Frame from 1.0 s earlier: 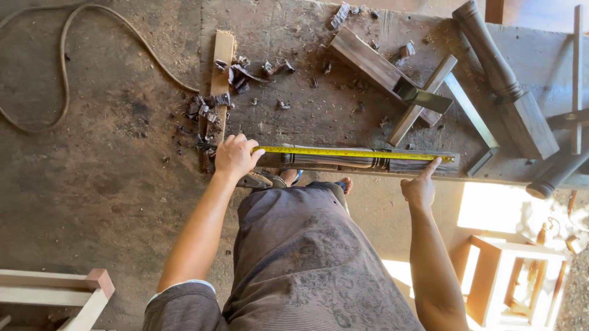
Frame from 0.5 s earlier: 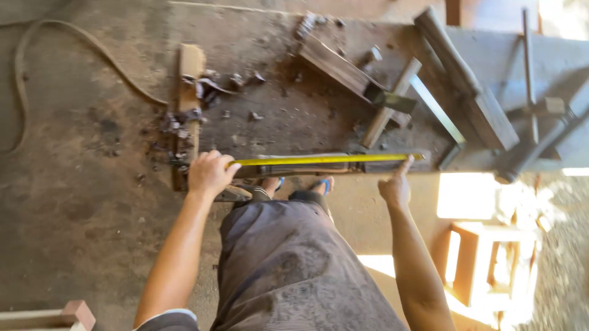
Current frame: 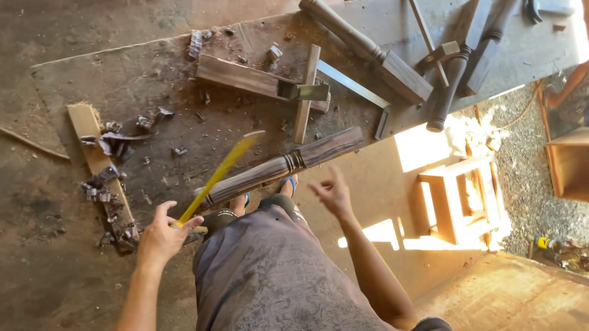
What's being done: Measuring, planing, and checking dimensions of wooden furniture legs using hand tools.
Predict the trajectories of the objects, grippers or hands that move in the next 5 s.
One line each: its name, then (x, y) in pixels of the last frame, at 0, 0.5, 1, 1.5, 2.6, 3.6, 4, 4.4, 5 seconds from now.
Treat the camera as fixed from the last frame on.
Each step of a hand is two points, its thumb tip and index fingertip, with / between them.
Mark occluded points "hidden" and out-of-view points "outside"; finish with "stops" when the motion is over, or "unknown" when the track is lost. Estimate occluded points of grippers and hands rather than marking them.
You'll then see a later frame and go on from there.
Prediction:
yellow tape measure: (175, 226) (326, 167) (372, 95) stops
turned dark wooden leg: (281, 166) (281, 166) (281, 166) (276, 154) (250, 145) (338, 256) (327, 279) (331, 286) (348, 288)
metal try square: (359, 89) (359, 89) (359, 69) (344, 79) (391, 82) (270, 254) (238, 232) (229, 228) (365, 58)
left hand: (199, 219)/(171, 203) (294, 148)/(294, 147) (326, 164)/(322, 169) (292, 161)/(274, 154) (311, 181)/(307, 178) (378, 271)/(334, 246) (358, 271)/(321, 247) (359, 270)/(324, 245) (340, 275)/(286, 303)
right hand: (310, 186)/(333, 163) (316, 190)/(312, 156) (372, 111)/(380, 87) (370, 104)/(382, 100) (417, 110)/(420, 109) (344, 225)/(337, 221) (329, 215)/(322, 212) (331, 215)/(322, 211) (398, 90)/(396, 87)

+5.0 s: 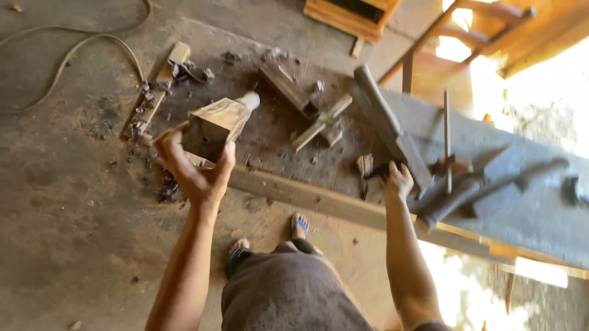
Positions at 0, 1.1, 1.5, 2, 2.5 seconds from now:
turned dark wooden leg: (224, 121) (244, 114) (228, 116) (218, 122) (218, 122)
metal try square: (377, 133) (369, 98) hidden hidden hidden
wooden hand plane with crossbar handle: (299, 101) (299, 101) (299, 101) (321, 112) (193, 136)
left hand: (231, 144)/(189, 128) (238, 102)/(216, 123) (234, 114)/(200, 125) (281, 137)/(255, 137) (249, 143)/(213, 143)
right hand: (390, 161)/(390, 161) (294, 155)/(291, 137) (367, 126)/(335, 104) (352, 126)/(331, 108) (235, 142)/(204, 123)

